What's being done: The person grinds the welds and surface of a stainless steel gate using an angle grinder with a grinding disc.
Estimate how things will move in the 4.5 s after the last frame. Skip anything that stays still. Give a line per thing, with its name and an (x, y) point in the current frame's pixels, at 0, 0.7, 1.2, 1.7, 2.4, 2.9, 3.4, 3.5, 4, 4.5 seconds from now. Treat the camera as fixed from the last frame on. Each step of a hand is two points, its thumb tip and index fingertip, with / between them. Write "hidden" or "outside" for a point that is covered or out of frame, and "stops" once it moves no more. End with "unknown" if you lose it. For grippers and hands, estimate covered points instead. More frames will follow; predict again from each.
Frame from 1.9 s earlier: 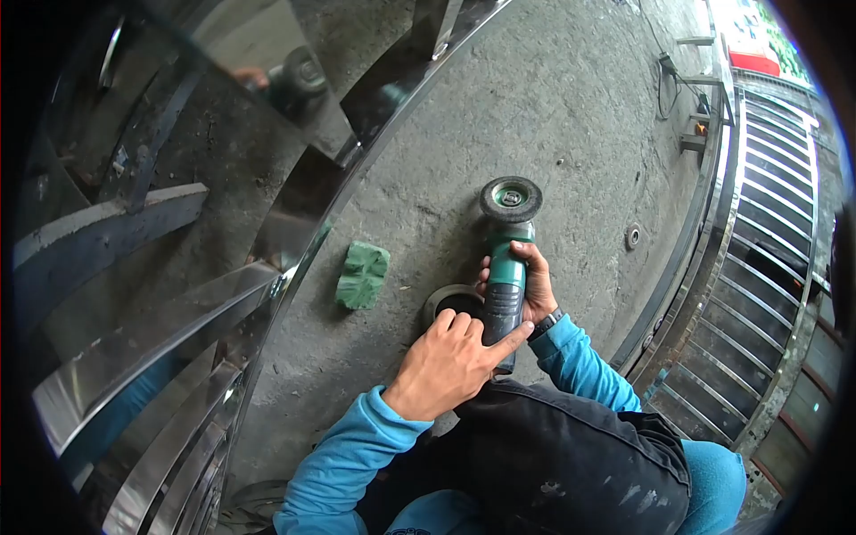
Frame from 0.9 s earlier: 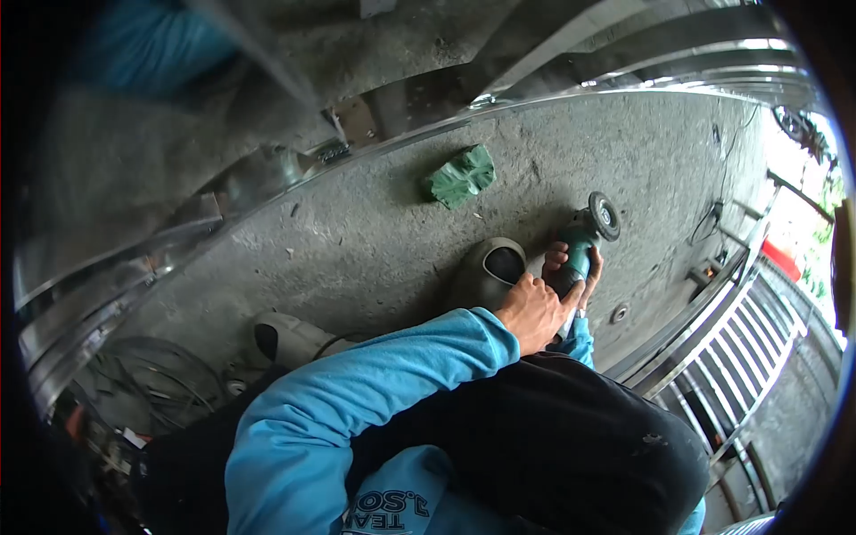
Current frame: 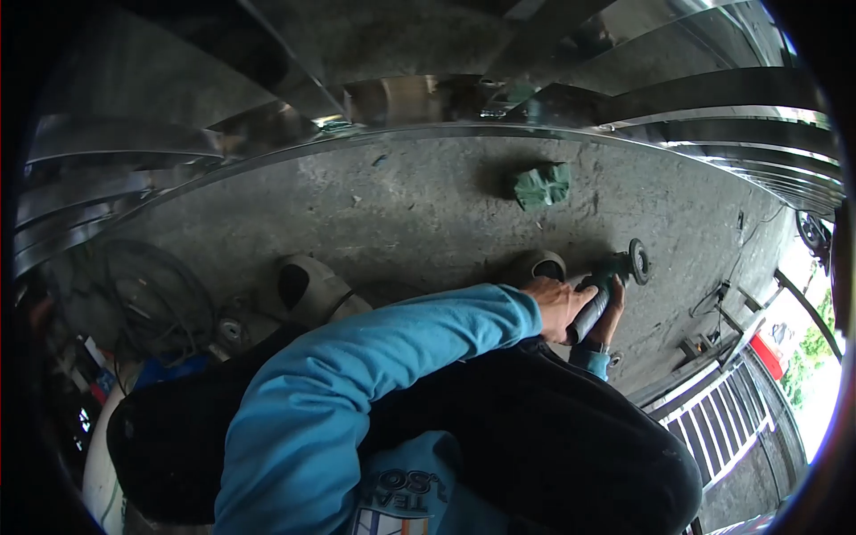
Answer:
green and black angle grinder: (601, 288) (585, 257) (573, 235) stops
left hand: (563, 340)/(590, 283) (528, 262)/(537, 211) (529, 329)/(537, 267) unknown
right hand: (618, 276)/(599, 270) (632, 218)/(637, 216) (726, 282)/(713, 274) unknown

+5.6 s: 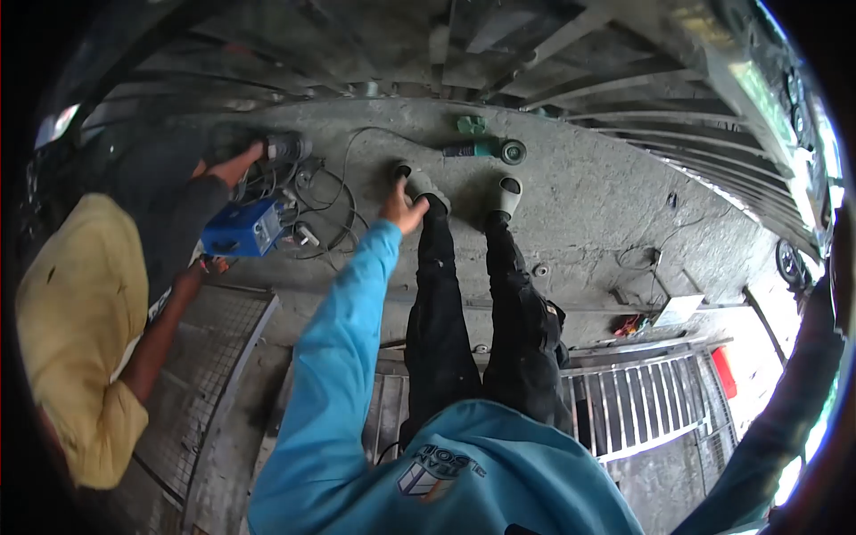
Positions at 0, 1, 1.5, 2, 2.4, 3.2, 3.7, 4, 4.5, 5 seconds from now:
green and black angle grinder: (484, 150) (484, 150) (484, 150) (484, 150) (484, 150) (484, 150) (484, 148) (488, 146) (508, 160) (519, 179)
left hand: (427, 202)/(403, 179) (412, 122)/(384, 95) (422, 121)/(384, 97) (420, 122)/(392, 97) (455, 220)/(436, 221) (388, 295)/(384, 297) (443, 177)/(449, 156) (466, 162)/(476, 142) (477, 181)/(496, 152) (458, 201)/(487, 173)

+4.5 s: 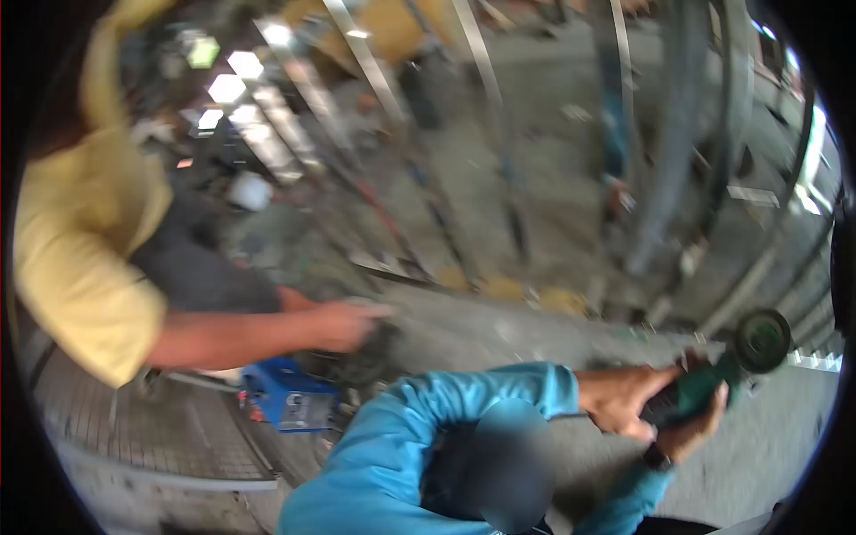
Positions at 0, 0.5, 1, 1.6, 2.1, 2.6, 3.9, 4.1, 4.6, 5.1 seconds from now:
green and black angle grinder: (709, 381) (742, 395) (699, 399) (661, 382) (664, 388) (672, 422) (651, 429) (641, 423) (637, 424) (652, 425)
green polishing compound block: (620, 373) (620, 373) (620, 373) (620, 373) (620, 373) (620, 373) (643, 361) (652, 371) (638, 370) (575, 369)
left hand: (645, 435)/(681, 381) (609, 469)/(686, 401) (580, 445)/(607, 398) (558, 372)/(556, 352) (588, 449)/(632, 404) (606, 459)/(649, 432) (647, 359)/(646, 344) (657, 364)/(658, 346) (641, 375)/(643, 347) (585, 482)/(626, 454)
right hand: (725, 383)/(706, 359) (771, 401)/(761, 335) (736, 415)/(734, 326) (693, 413)/(704, 340) (692, 416)/(700, 370) (701, 423)/(693, 414) (645, 417)/(682, 418) (633, 414)/(673, 410) (630, 417)/(670, 412) (674, 422)/(667, 408)

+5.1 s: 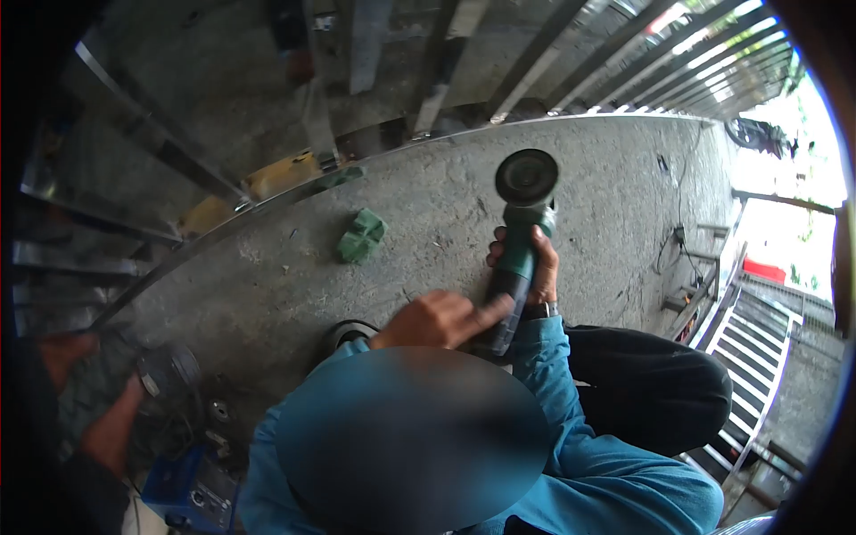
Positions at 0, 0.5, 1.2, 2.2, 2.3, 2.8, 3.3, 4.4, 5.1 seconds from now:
green and black angle grinder: (516, 254) (521, 247) (405, 229) (394, 242) (401, 252) (349, 242) (333, 234) (493, 183) (498, 197)
left hand: (486, 357)/(509, 302) (487, 353)/(507, 298) (458, 368)/(419, 258) (322, 460)/(320, 329) (388, 443)/(325, 315) (338, 270)/(366, 238) (311, 271)/(333, 235) (542, 267)/(485, 189) (543, 271)/(482, 195)
right hand: (535, 232)/(509, 218) (536, 214)/(517, 212) (409, 174)/(389, 186) (381, 176)/(370, 199) (379, 193)/(381, 207) (315, 241)/(376, 154) (289, 224)/(371, 162) (486, 159)/(466, 180) (485, 162)/(468, 181)

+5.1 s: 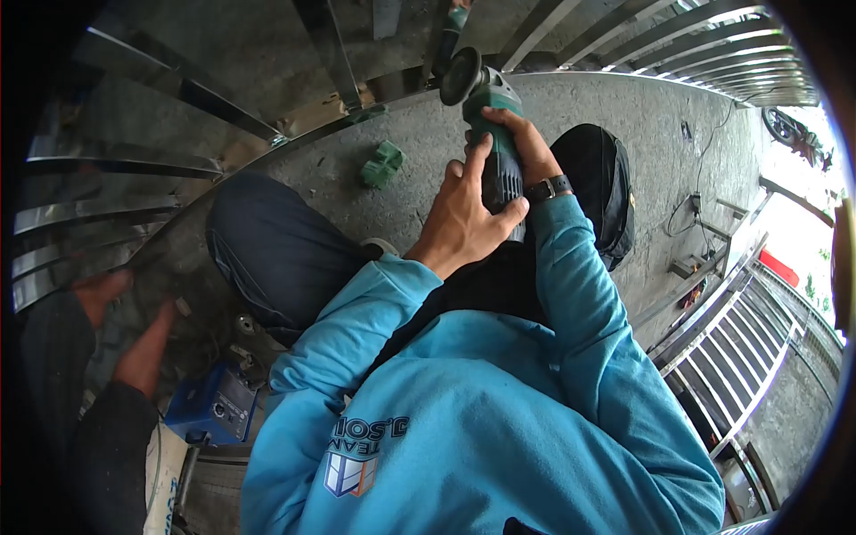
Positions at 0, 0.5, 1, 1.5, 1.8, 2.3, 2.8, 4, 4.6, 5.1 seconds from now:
green and black angle grinder: (495, 140) (498, 145) (471, 153) (437, 142) (425, 147) (434, 156) (442, 167) (433, 160) (412, 128) (414, 124)
left hand: (524, 205)/(480, 138) (525, 209)/(479, 140) (511, 259)/(447, 159) (466, 236)/(411, 137) (429, 236)/(397, 138) (436, 256)/(407, 150) (454, 272)/(404, 188) (431, 276)/(403, 221) (397, 251)/(378, 207) (391, 244)/(378, 195)
right hand: (486, 110)/(473, 123) (485, 113)/(476, 119) (450, 142)/(492, 108) (425, 139)/(469, 88) (413, 129)/(471, 92) (422, 148)/(486, 115) (429, 203)/(467, 120) (429, 192)/(438, 104) (415, 156)/(428, 77) (418, 149)/(431, 71)

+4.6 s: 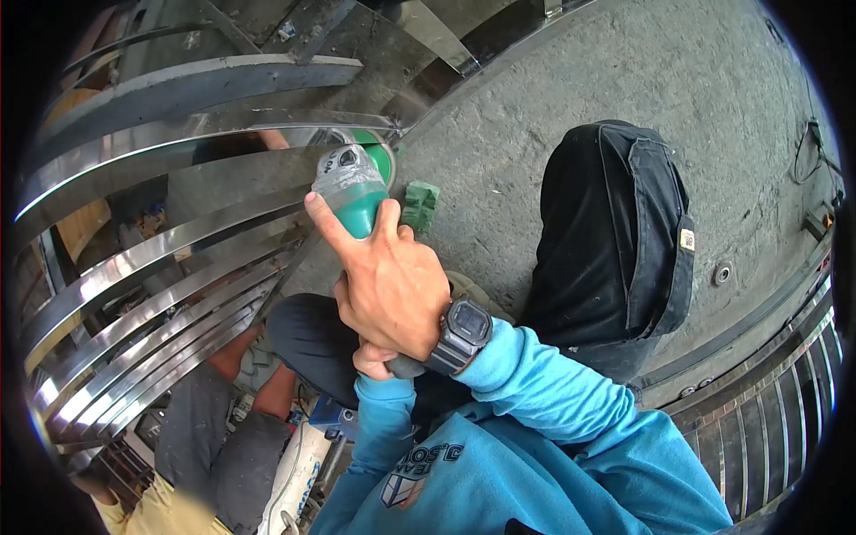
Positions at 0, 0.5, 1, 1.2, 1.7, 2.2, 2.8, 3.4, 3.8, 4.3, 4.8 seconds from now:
green and black angle grinder: (365, 227) (362, 225) (370, 224) (383, 243) (481, 269) (506, 264) (516, 255) (527, 221) (510, 217) stops
green polishing compound block: (419, 209) (419, 209) (419, 209) (419, 209) (419, 209) (419, 209) (419, 209) (429, 192) (449, 170) (470, 155) (476, 156)
left hand: (385, 353)/(387, 290) (380, 347)/(380, 284) (386, 342)/(391, 280) (407, 353)/(405, 286) (486, 389)/(474, 326) (478, 371)/(498, 326) (491, 355)/(507, 312) (448, 226)/(413, 173) (442, 165)/(422, 151) (468, 164)/(449, 141) (476, 172)/(455, 135)
right hand: (360, 278)/(323, 198) (354, 274)/(321, 191) (362, 275)/(327, 194) (372, 290)/(339, 205) (468, 248)/(503, 202) (504, 232)/(515, 216) (510, 222)/(523, 206) (507, 207)/(560, 176) (485, 212)/(546, 164) (495, 217)/(547, 165) (489, 226)/(537, 172)

